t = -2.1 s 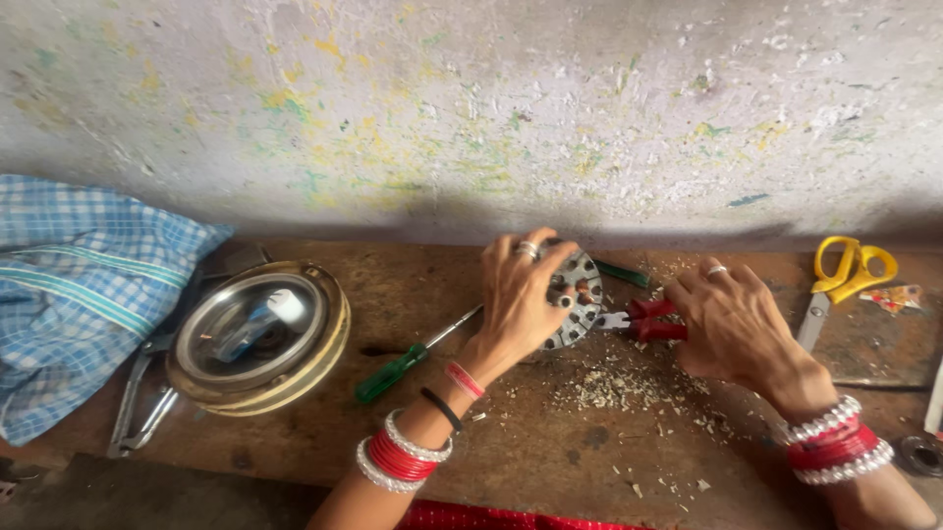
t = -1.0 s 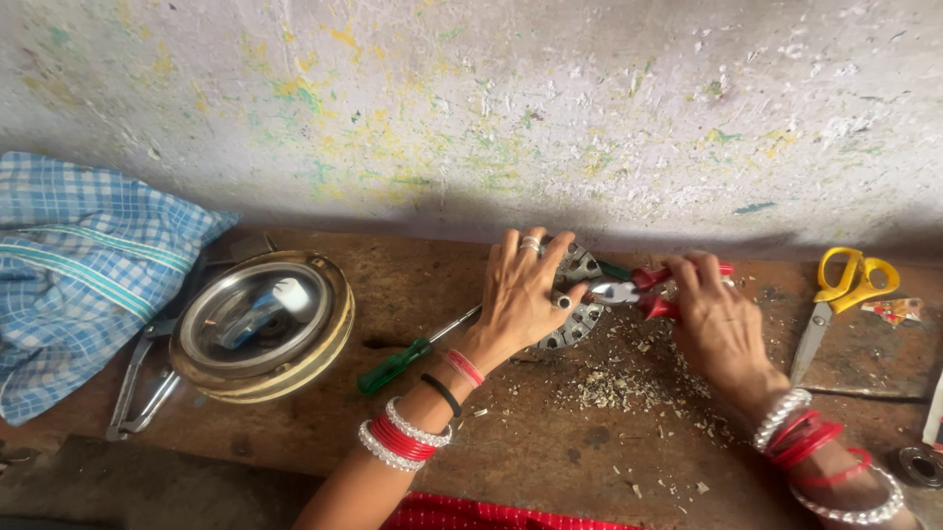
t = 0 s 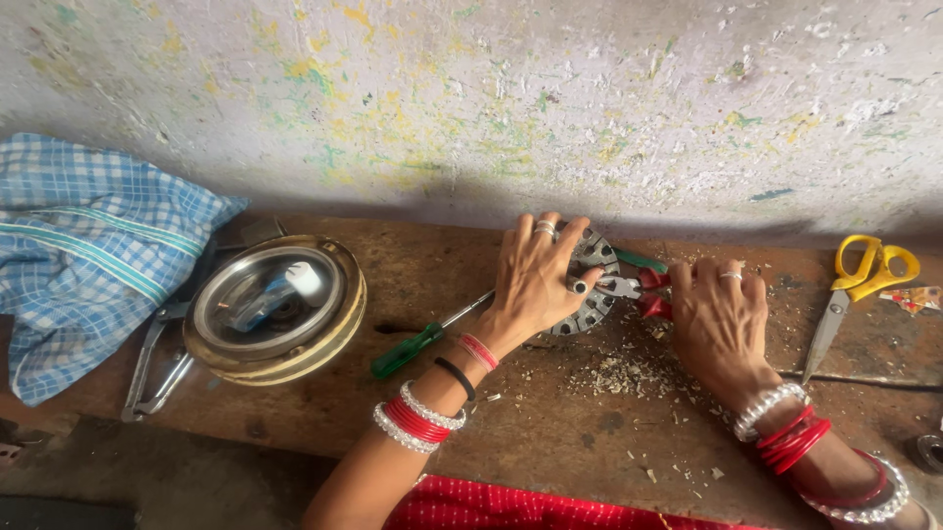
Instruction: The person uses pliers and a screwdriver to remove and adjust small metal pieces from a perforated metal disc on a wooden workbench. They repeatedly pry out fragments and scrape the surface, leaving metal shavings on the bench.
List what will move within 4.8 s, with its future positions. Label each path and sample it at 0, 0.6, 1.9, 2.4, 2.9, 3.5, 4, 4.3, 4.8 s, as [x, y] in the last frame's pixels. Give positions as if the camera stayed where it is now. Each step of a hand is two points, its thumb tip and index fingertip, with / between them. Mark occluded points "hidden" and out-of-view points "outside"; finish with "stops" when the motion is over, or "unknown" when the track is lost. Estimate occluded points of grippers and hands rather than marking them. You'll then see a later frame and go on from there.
red-handled pliers: [659, 293] [661, 291] [679, 290] [678, 290] [680, 286] [667, 290] [696, 263] [686, 269] [681, 274]
left hand: [597, 276]/[580, 221] [600, 273]/[582, 221] [604, 281]/[589, 218] [605, 279]/[594, 217] [604, 280]/[589, 217] [590, 293]/[590, 214] [603, 296]/[591, 214] [590, 298]/[602, 224] [582, 310]/[582, 221]
right hand: [673, 300]/[679, 273] [660, 309]/[672, 265] [675, 300]/[696, 265] [670, 286]/[705, 279] [666, 296]/[698, 270] [666, 293]/[690, 271] [698, 280]/[706, 245] [698, 271]/[699, 246] [696, 284]/[692, 245]

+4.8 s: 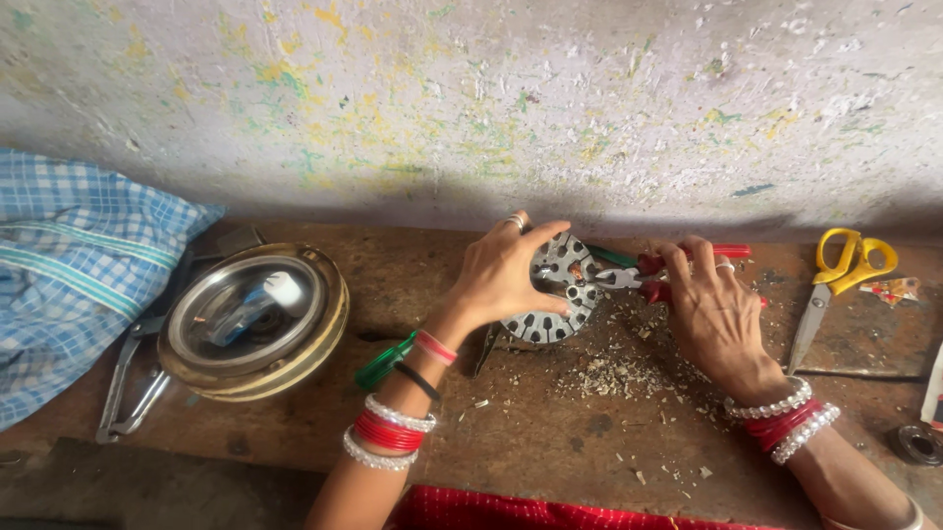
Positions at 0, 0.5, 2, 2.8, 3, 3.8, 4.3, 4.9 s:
red-handled pliers: [659, 277] [656, 279] [654, 269] [638, 271] [640, 271] [642, 280] [644, 284] [650, 282]
left hand: [561, 316]/[559, 226] [564, 279]/[576, 247] [570, 265]/[580, 256] [573, 245]/[577, 248] [550, 282]/[563, 227] [590, 313]/[561, 228] [593, 312]/[564, 228] [600, 309]/[567, 226]
right hand: [674, 286]/[669, 248] [674, 291]/[667, 246] [657, 278]/[660, 223] [639, 277]/[640, 234] [648, 281]/[649, 242] [654, 286]/[648, 275] [657, 297]/[642, 273] [643, 305]/[651, 260]

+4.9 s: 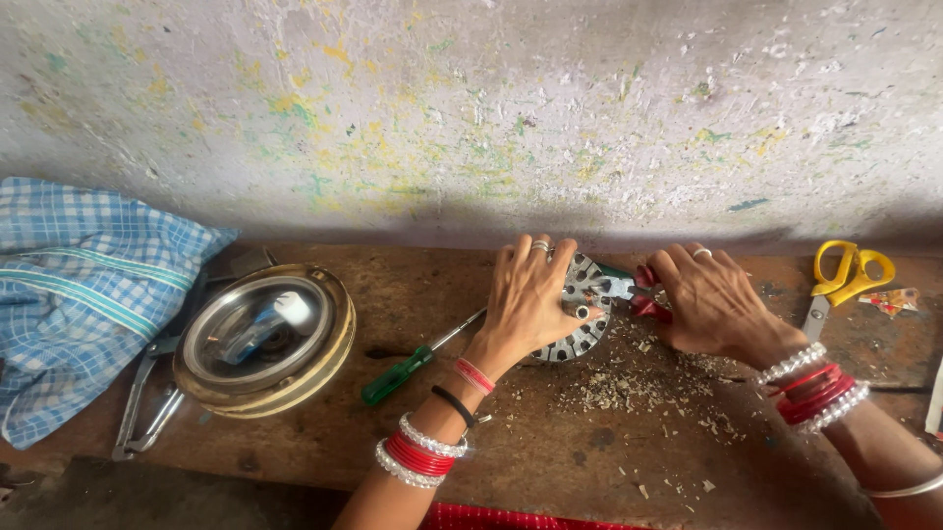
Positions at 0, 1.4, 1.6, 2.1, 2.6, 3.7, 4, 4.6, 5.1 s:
red-handled pliers: [650, 291] [644, 297] [649, 298] [652, 298] [692, 322] [710, 307] stops
left hand: [602, 319]/[568, 239] [597, 323]/[566, 239] [595, 323]/[568, 240] [596, 322]/[571, 241] [600, 319]/[572, 236] [591, 329]/[577, 239] [592, 331]/[575, 239] [596, 331]/[577, 239] [588, 336]/[580, 241]
right hand: [644, 315]/[650, 270] [647, 329]/[648, 307] [657, 328]/[652, 313] [657, 309]/[651, 280] [690, 326]/[696, 303] [597, 301]/[608, 285] [603, 302]/[602, 300] [595, 315]/[595, 292] [608, 307]/[605, 298]

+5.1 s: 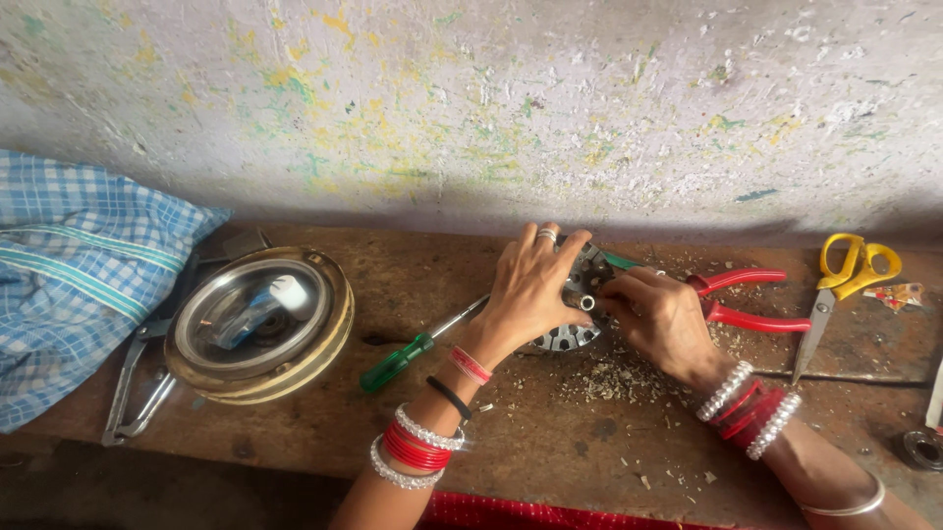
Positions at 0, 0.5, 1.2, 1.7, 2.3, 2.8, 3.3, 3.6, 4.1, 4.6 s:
perforated metal disc (motor stator): [564, 296] [563, 296] [564, 298] [568, 298] [583, 303] [588, 301] [575, 301] stops
small copper wire fragment: hidden hidden hidden [621, 275] hidden hidden [698, 259] hidden hidden hidden
left hand: [589, 327]/[584, 231] [590, 326]/[583, 231] [595, 320]/[583, 231] [597, 312]/[582, 239] [603, 318]/[602, 246] [607, 317]/[608, 247] [595, 304]/[588, 239] stops
right hand: [611, 298]/[608, 288] [612, 296]/[608, 288] [605, 300]/[605, 292] [642, 271]/[631, 267] [629, 310]/[615, 315] [644, 271]/[629, 271] [711, 239]/[702, 250] [668, 289]/[665, 278] [658, 306]/[641, 306] [647, 296]/[643, 289]

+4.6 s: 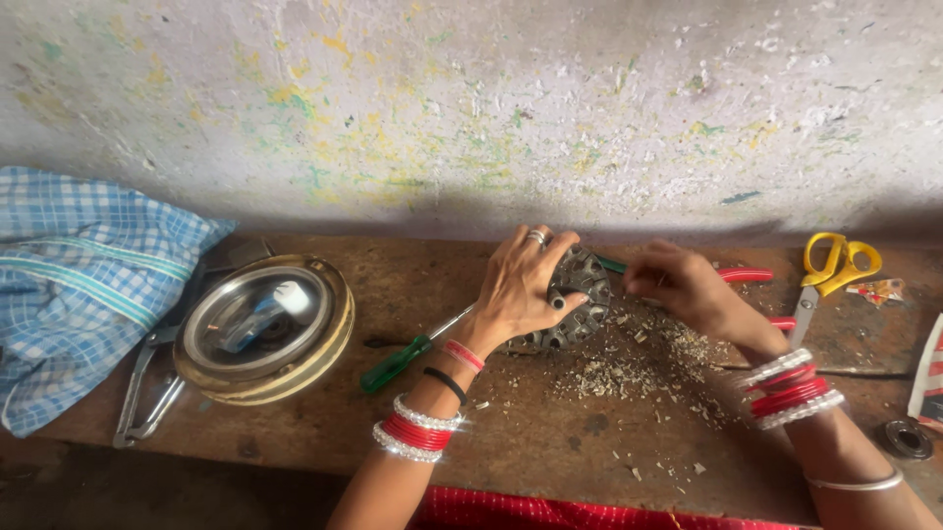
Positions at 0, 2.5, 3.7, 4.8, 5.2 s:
green sandpaper piece: [614, 266] [614, 266] [605, 247] [563, 247] [565, 246]
left hand: [581, 300]/[573, 236] [559, 315]/[586, 248] [552, 309]/[557, 229] [555, 259]/[559, 253] [569, 269]/[561, 259]
right hand: [630, 292]/[627, 285] [936, 377]/[932, 374] [622, 241]/[617, 237] [585, 264]/[587, 248] [590, 258]/[587, 244]

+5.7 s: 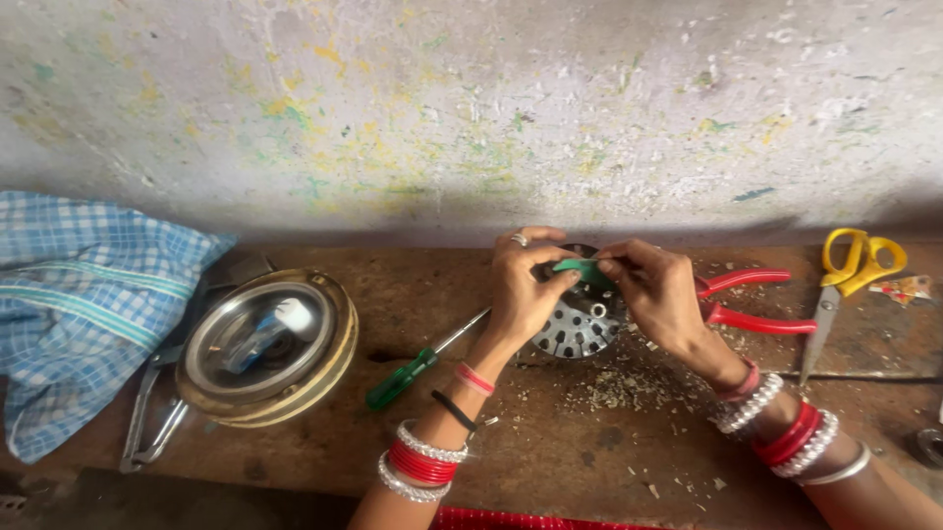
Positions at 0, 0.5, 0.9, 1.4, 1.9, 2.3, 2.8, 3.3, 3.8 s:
green sandpaper piece: [584, 269] [588, 266] [614, 264] [592, 287] [584, 289] [616, 269] [607, 278] [618, 283] [618, 287]
left hand: [579, 276]/[572, 264] [582, 266]/[570, 268] [562, 252]/[558, 238] [554, 246]/[554, 245] [559, 247]/[561, 247] stops
right hand: [609, 263]/[603, 257] [601, 269]/[599, 256] [616, 260]/[627, 260] [590, 267]/[618, 263] [587, 264]/[613, 265] [600, 269]/[626, 267] [600, 280]/[628, 276] [609, 280]/[631, 281] [612, 292]/[629, 287]

